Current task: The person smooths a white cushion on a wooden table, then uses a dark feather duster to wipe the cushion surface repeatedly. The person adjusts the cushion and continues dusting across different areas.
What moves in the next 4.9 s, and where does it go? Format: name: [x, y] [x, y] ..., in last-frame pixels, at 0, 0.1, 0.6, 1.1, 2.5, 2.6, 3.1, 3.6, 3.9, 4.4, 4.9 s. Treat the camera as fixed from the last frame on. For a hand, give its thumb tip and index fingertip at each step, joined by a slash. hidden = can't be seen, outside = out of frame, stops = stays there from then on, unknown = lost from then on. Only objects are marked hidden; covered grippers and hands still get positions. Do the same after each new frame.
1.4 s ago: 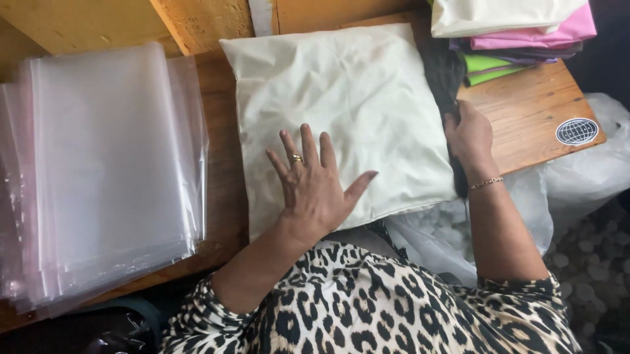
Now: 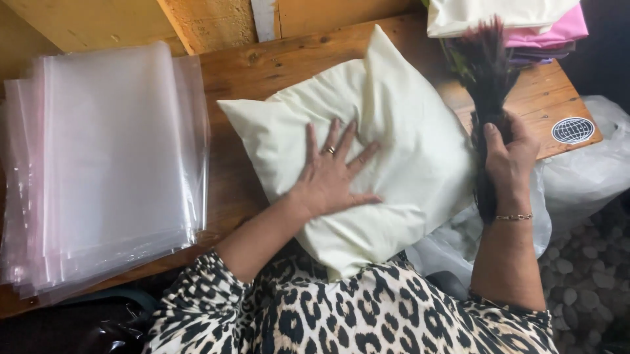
white cushion: [356, 152] [348, 142] [327, 120] [319, 120] [312, 124] [316, 124] [329, 115] [329, 115] [326, 112] [329, 118] [329, 126]
dark feather duster: [488, 113] [501, 107] [307, 142] [439, 100] [387, 74] [394, 72] [350, 97] [314, 113] [402, 81] [332, 127] [351, 139]
left hand: [383, 198]/[380, 142] [359, 166]/[348, 100] [279, 112]/[257, 85] [299, 120]/[266, 86] [303, 120]/[277, 101] [309, 120]/[283, 107] [275, 94]/[256, 79] [284, 105]/[259, 82] [286, 94]/[259, 70] [261, 95]/[256, 81] [271, 86]/[256, 71]
right hand: [490, 126]/[492, 109] [502, 126]/[510, 106] [328, 171]/[318, 144] [438, 99]/[442, 88] [393, 77]/[395, 74] [400, 77]/[402, 70] [362, 111]/[360, 106] [335, 138]/[323, 112] [415, 92]/[413, 82] [348, 136]/[335, 124] [364, 144]/[352, 135]

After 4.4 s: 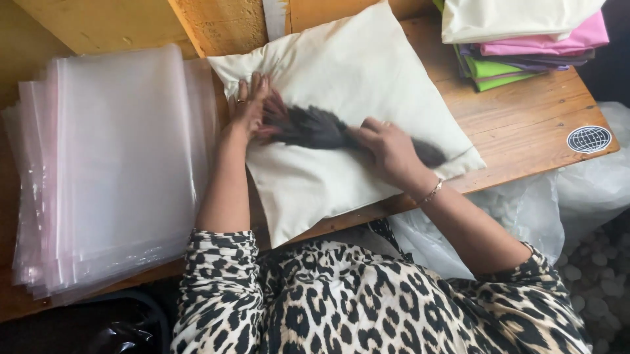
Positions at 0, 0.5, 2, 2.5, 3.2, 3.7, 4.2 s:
white cushion: [340, 123] [340, 132] [328, 135] [332, 132] [334, 127] [341, 127] [340, 123]
dark feather duster: [345, 136] [364, 149] [403, 79] [410, 79] [437, 94] [412, 107] [377, 130]
left hand: [272, 99]/[267, 85] [283, 92]/[268, 75] [332, 132]/[318, 100] [333, 133]/[320, 102] [332, 132]/[317, 101] [331, 133]/[314, 104] [327, 132]/[316, 107]
right hand: [361, 144]/[348, 132] [378, 155]/[366, 145] [407, 90]/[410, 82] [421, 88]/[418, 73] [438, 92]/[438, 89] [424, 125]/[423, 114] [389, 145]/[391, 144]

